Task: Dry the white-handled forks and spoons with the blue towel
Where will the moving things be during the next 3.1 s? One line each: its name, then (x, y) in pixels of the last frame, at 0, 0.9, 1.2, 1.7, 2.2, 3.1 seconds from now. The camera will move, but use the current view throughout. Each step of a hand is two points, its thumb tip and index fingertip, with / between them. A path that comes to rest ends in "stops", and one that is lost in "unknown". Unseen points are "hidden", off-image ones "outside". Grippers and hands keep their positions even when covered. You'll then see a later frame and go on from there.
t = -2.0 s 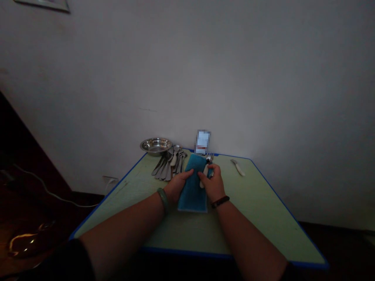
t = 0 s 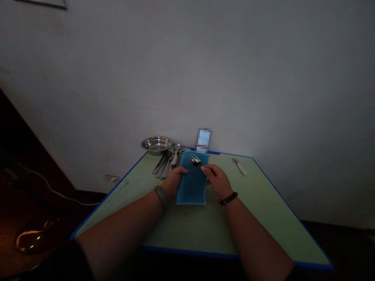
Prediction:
white-handled fork: (201, 165) (207, 169) (207, 162) (196, 168) (228, 160) (236, 164)
right hand: (206, 170)/(203, 168) (213, 169)/(211, 174) (211, 169)/(209, 162) (204, 175)/(199, 167) (232, 169)/(230, 162) (238, 171)/(238, 167)

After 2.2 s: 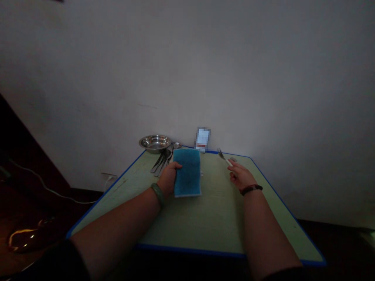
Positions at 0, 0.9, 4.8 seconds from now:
white-handled fork: (226, 159) (233, 163) (229, 166)
right hand: (229, 168)/(228, 161) (236, 170)/(236, 166) (180, 161)/(185, 161)

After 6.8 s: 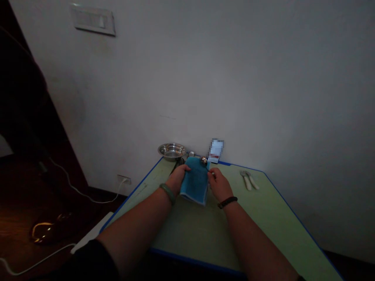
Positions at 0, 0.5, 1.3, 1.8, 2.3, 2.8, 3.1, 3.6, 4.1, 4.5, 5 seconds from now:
long steel spoon: (208, 168) (200, 174) (201, 175) (198, 178) (200, 175) (200, 176) (200, 175) (203, 178) (206, 181) (209, 180) (199, 171)
left hand: (193, 170)/(200, 168) (194, 169)/(200, 169) (194, 165)/(198, 163) (190, 163)/(189, 162) (193, 166)/(191, 163) (193, 164)/(193, 166) (188, 159)/(193, 163) (196, 168)/(197, 165) (195, 168)/(195, 164) (194, 164)/(196, 162) (189, 165)/(197, 166)
right hand: (210, 173)/(208, 173) (206, 182)/(202, 176) (205, 183)/(201, 175) (200, 183)/(199, 180) (209, 183)/(204, 182) (206, 183)/(200, 180) (207, 183)/(202, 181) (208, 182)/(202, 180) (209, 184)/(203, 183) (210, 182)/(205, 181) (207, 181)/(204, 178)

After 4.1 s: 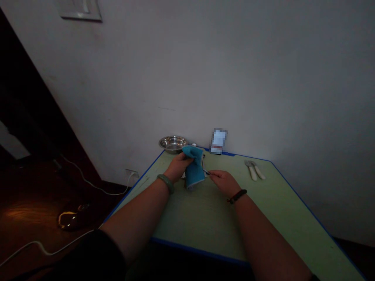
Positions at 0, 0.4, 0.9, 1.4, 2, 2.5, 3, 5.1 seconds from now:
long steel spoon: (207, 172) (211, 171) (200, 162) (200, 168) (199, 165) (200, 164) (200, 163) (205, 159)
right hand: (210, 175)/(205, 174) (211, 172)/(206, 172) (208, 172)/(205, 169) (209, 175)/(205, 170) (207, 172)/(205, 175) (208, 171)/(207, 174) (208, 171)/(208, 175) (214, 166)/(211, 170)

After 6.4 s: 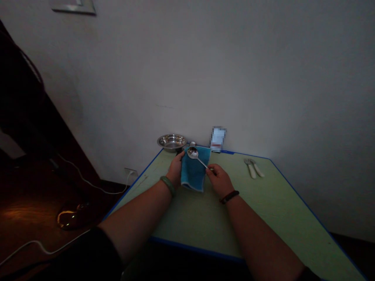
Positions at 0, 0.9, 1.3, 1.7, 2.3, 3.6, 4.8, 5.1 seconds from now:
blue towel: (195, 169) (192, 165) (193, 168) (194, 168) (193, 167) (197, 170) (191, 165) (188, 161)
long steel spoon: (200, 162) (200, 163) (201, 161) (200, 162) (200, 163) (203, 158) (196, 158) (193, 159)
left hand: (188, 152)/(198, 153) (182, 150)/(191, 149) (185, 151)/(195, 152) (186, 152)/(195, 152) (185, 151)/(194, 151) (191, 154)/(200, 156) (182, 151)/(192, 150) (177, 149)/(186, 147)
right hand: (208, 170)/(206, 169) (208, 171)/(207, 172) (209, 170)/(207, 170) (208, 170)/(207, 171) (207, 171)/(207, 171) (212, 170)/(210, 173) (207, 170)/(206, 177) (207, 173)/(205, 179)

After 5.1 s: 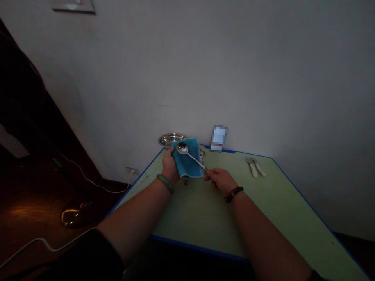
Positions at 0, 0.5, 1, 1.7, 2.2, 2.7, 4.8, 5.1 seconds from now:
blue towel: (188, 159) (196, 166) (197, 167) (198, 168) (195, 163) hidden (193, 163) (193, 163)
long steel spoon: (193, 158) (197, 152) (201, 148) (199, 149) (197, 153) (196, 155) (201, 157) (200, 157)
left hand: (176, 147)/(186, 145) (189, 152)/(198, 152) unknown
right hand: (207, 171)/(206, 177) (206, 169)/(208, 177) (208, 165)/(208, 172) (207, 167)/(208, 173) (209, 169)/(209, 174) (212, 166)/(213, 172) (216, 164)/(214, 168) (214, 165)/(212, 169)

